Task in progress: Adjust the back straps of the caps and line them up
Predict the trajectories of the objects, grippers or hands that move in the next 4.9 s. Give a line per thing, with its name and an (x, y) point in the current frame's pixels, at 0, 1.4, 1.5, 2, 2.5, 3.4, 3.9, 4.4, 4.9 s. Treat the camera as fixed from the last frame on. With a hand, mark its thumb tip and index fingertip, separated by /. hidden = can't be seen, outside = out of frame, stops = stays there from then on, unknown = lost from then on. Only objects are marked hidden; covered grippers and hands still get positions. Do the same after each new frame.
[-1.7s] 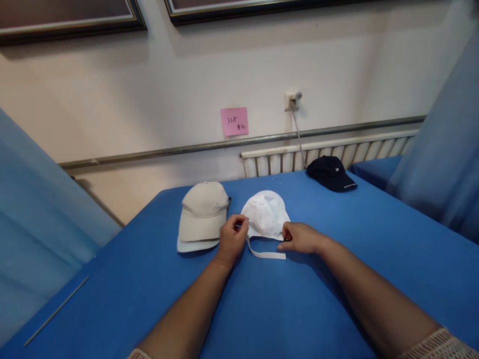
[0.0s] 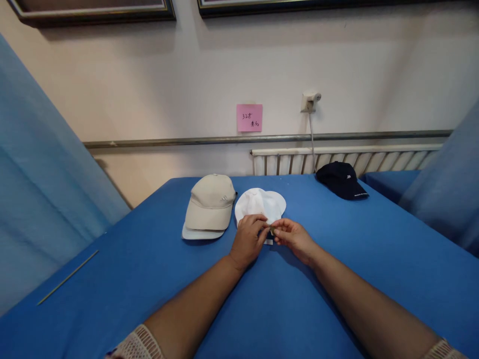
left hand: (268, 229)/(270, 228) (249, 232)/(253, 229) (254, 242)/(259, 237) (263, 231)/(263, 234) (265, 232)/(264, 238) (267, 235)/(267, 238) (267, 236)/(270, 232) (265, 236)/(267, 233) (265, 236)/(267, 236)

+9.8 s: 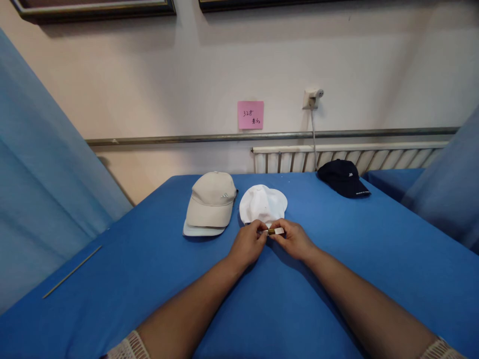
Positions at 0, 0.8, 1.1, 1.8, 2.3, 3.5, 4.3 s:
left hand: (265, 234)/(268, 231) (269, 231)/(264, 228) (269, 230)/(263, 227) (271, 231)/(265, 228) (270, 229)/(263, 226) (270, 226)/(262, 224) (270, 228)/(265, 229)
right hand: (272, 236)/(270, 232) (271, 235)/(272, 229) (272, 232)/(270, 233) (272, 227)/(272, 231) (272, 230)/(272, 231) (271, 226)/(273, 230) (268, 231)/(273, 230)

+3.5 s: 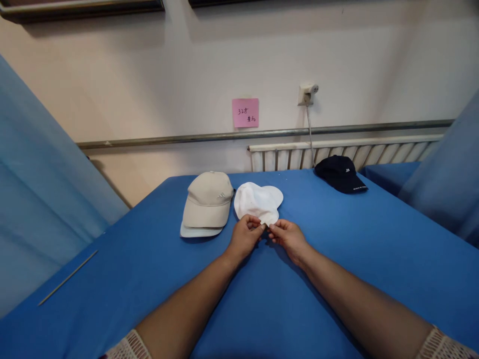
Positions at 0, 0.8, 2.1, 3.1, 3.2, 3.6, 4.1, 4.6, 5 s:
white baseball cap with black CK logo: (258, 201) (258, 202) (258, 202) (260, 203) (260, 202) (265, 202) (262, 203) (266, 205) (267, 210)
left hand: (266, 225)/(259, 223) (267, 227)/(262, 228) (266, 228)/(261, 229) (268, 232)/(267, 233) (269, 232)/(267, 233) (257, 223)/(256, 220) (246, 220)/(248, 217) stops
right hand: (268, 225)/(270, 229) (264, 231)/(270, 229) (264, 229)/(270, 229) (269, 226)/(270, 228) (269, 227)/(270, 228) (280, 221)/(281, 221) (282, 224)/(285, 220) (287, 214)/(287, 214) (288, 217)/(294, 210)

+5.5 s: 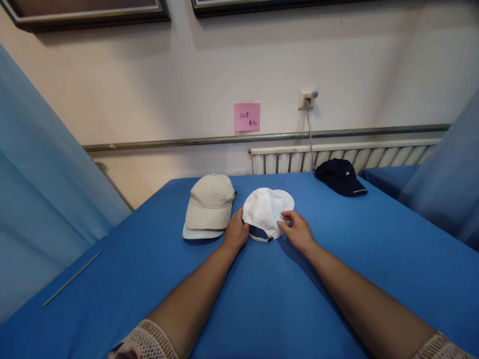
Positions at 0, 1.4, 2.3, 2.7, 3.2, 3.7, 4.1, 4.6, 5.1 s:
white baseball cap with black CK logo: (267, 212) (271, 223) (270, 231) (270, 234) (271, 234) (271, 229) (270, 229) (269, 228) (276, 239)
left hand: (249, 219)/(248, 207) (251, 216)/(247, 216) (254, 220)/(257, 214) (259, 221)/(260, 221) (259, 219)/(259, 218) (248, 215)/(247, 215) (261, 227)/(258, 232) (245, 214)/(243, 218) (245, 214)/(243, 218)
right hand: (278, 223)/(281, 215) (279, 227)/(283, 230) (270, 235)/(271, 240) (270, 236)/(266, 224) (275, 232)/(272, 224) (284, 220)/(285, 216) (283, 220)/(285, 217) (278, 229)/(278, 228) (281, 225)/(282, 223)

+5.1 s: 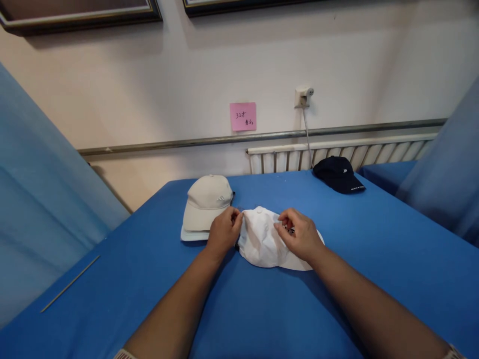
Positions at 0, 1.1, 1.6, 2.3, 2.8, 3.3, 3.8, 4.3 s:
white baseball cap with black CK logo: (274, 239) (275, 239) (276, 239) (279, 259) (280, 256) (279, 264) stops
left hand: (242, 215)/(241, 219) (263, 229)/(253, 226) (259, 226)/(254, 227) (252, 219)/(250, 223) stops
right hand: (278, 225)/(280, 223) (277, 224)/(281, 230) (276, 224)/(281, 230) (277, 226)/(281, 233) (281, 227)/(288, 230) (286, 218)/(287, 215) (282, 222)/(281, 214) (281, 224)/(280, 226)

